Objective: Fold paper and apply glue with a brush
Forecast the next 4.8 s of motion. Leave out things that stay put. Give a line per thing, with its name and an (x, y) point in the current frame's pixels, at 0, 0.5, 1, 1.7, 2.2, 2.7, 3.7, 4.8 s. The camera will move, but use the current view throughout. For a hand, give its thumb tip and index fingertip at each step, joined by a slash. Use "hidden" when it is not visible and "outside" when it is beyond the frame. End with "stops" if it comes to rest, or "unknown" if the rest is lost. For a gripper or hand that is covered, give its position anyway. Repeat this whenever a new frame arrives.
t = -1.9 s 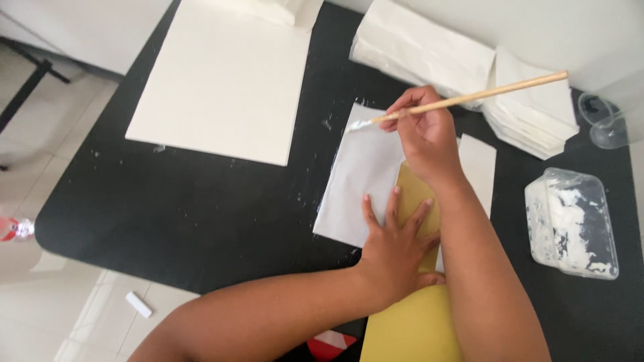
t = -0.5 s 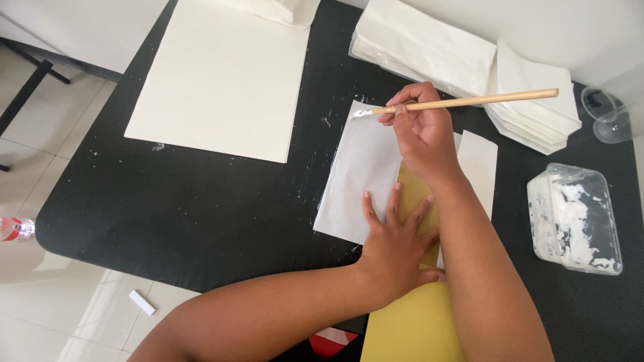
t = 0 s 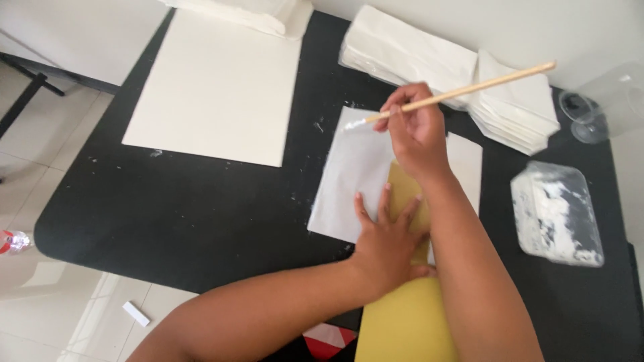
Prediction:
long wooden glue brush: (450, 96) outside outside outside outside (617, 132) (458, 76) (448, 82)
left hand: (438, 271)/(434, 221) (445, 285)/(444, 232) (446, 286)/(450, 232) (446, 286)/(449, 232) (445, 287)/(447, 231) (449, 285)/(447, 229) (448, 278)/(441, 224) (446, 275)/(440, 224)
right hand: (388, 104)/(388, 105) outside (643, 200)/outside outside outside (513, 138)/(541, 130) (391, 102)/(402, 93) (388, 103)/(395, 97)

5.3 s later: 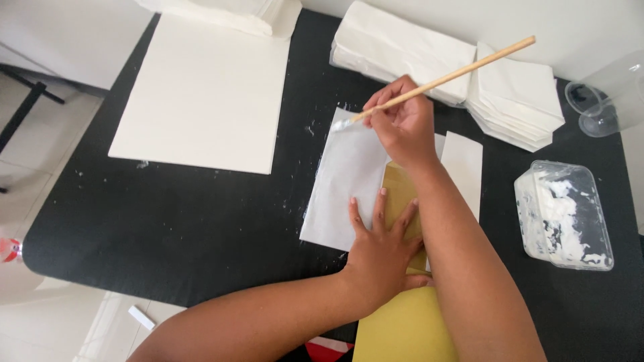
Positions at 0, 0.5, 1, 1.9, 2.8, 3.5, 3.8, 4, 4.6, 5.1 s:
long wooden glue brush: (435, 83) (431, 90) (425, 97) (410, 79) (435, 91) (434, 87) (433, 82) (401, 103) (332, 137) (410, 65)
left hand: (438, 284)/(432, 223) (435, 282)/(431, 228) (436, 281)/(429, 229) (438, 281)/(432, 224) (436, 282)/(431, 226) (437, 282)/(431, 227) (438, 282)/(433, 227) (433, 281)/(428, 219) (429, 279)/(413, 231) (439, 287)/(435, 228)
right hand: (369, 106)/(381, 108) (370, 105)/(377, 106) (370, 102)/(375, 104) (354, 122)/(360, 112) (376, 97)/(382, 95) (373, 99)/(380, 96) (364, 115)/(366, 112) (348, 140)/(346, 139) (311, 201)/(310, 201) (364, 97)/(369, 84)

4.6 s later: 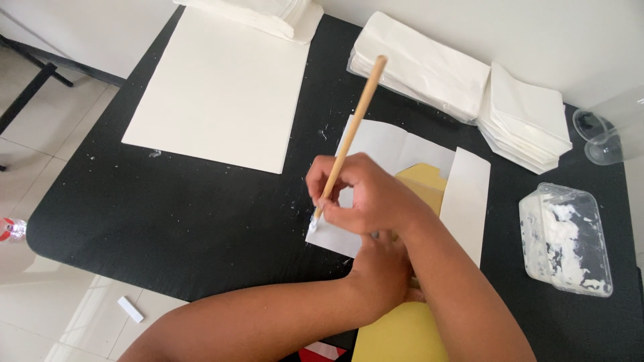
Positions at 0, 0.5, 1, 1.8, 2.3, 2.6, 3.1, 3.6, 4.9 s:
long wooden glue brush: (347, 143) (426, 80) (426, 85) (446, 95) (445, 102) (448, 95) (541, 71) outside outside
left hand: (428, 291)/(414, 242) (439, 299)/(437, 241) (437, 299)/(436, 237) (437, 297)/(434, 238) (437, 296)/(434, 238) (439, 296)/(434, 240) (438, 303)/(441, 245) (443, 308)/(448, 248) (448, 310)/(450, 250)
right hand: (322, 204)/(321, 204) (380, 107)/(385, 95) (375, 113)/(374, 102) (384, 106)/(389, 105) (391, 102)/(393, 102) (389, 106)/(395, 104) (485, 78)/(511, 36) outside outside

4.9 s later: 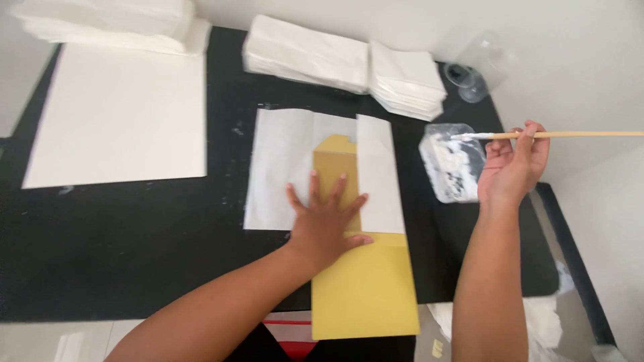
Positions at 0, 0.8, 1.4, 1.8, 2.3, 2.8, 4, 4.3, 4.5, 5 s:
long wooden glue brush: (551, 135) (302, 52) (307, 51) (308, 50) (321, 42) (325, 45) (301, 74) (285, 70) (320, 58) (259, 86)
left hand: (373, 241)/(365, 194) (367, 224)/(354, 179) (367, 223)/(351, 176) (367, 223)/(352, 178) (370, 224)/(353, 174) (369, 225)/(353, 179) (366, 224)/(353, 175) (367, 224)/(355, 181) (369, 224)/(355, 175) (367, 221)/(354, 181)
right hand: (533, 128)/(526, 127) (272, 77)/(272, 79) (273, 75)/(273, 76) (274, 76)/(275, 77) (278, 68)/(278, 68) (283, 66)/(283, 67) (260, 112)/(260, 117) (254, 119)/(252, 122) (268, 94)/(264, 93) (242, 135)/(242, 140)

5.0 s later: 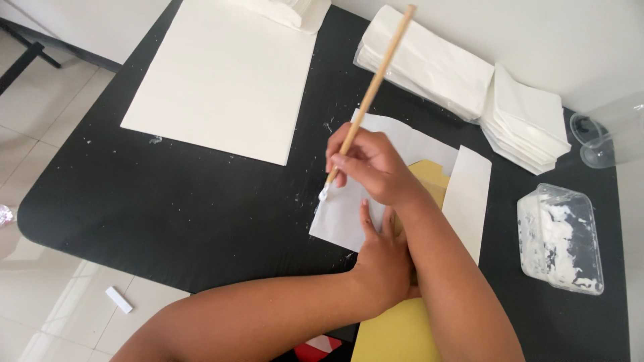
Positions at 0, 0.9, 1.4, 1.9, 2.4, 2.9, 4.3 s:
long wooden glue brush: (367, 102) (589, 121) (612, 190) (584, 196) (586, 205) stops
creased white paper sheet: (408, 156) (408, 156) (408, 156) (408, 156) (408, 156) (405, 204) (415, 219)
left hand: (431, 284)/(428, 230) (438, 300)/(441, 240) (457, 284)/(442, 237) (459, 281)/(444, 232) (435, 249)/(424, 224) (414, 140)/(408, 123) (361, 176)/(351, 126)
right hand: (335, 156)/(332, 162) (573, 134)/(596, 91) (582, 213)/(614, 203) (581, 210)/(613, 206) (457, 209)/(470, 182) (471, 217)/(478, 189) (463, 214)/(473, 187)

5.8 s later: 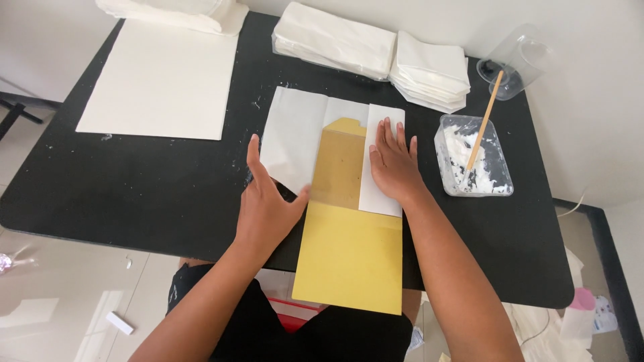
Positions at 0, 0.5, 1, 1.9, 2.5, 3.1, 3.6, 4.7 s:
creased white paper sheet: (322, 151) (340, 149) (337, 149) (356, 146) (353, 152) (351, 151) (353, 149) (358, 147)
left hand: (305, 193)/(251, 139) (308, 182)/(297, 139) (303, 187)/(269, 145) (328, 191)/(298, 132) (331, 199)/(325, 147) (345, 222)/(353, 199) (368, 199)/(367, 172) (372, 249)/(372, 199)
right hand: (373, 146)/(379, 125) (374, 154)/(377, 125) (373, 154)/(377, 125) (374, 154)/(379, 125) (378, 155)/(380, 124) (376, 146)/(379, 120) (384, 133)/(384, 118) (388, 123)/(389, 119)

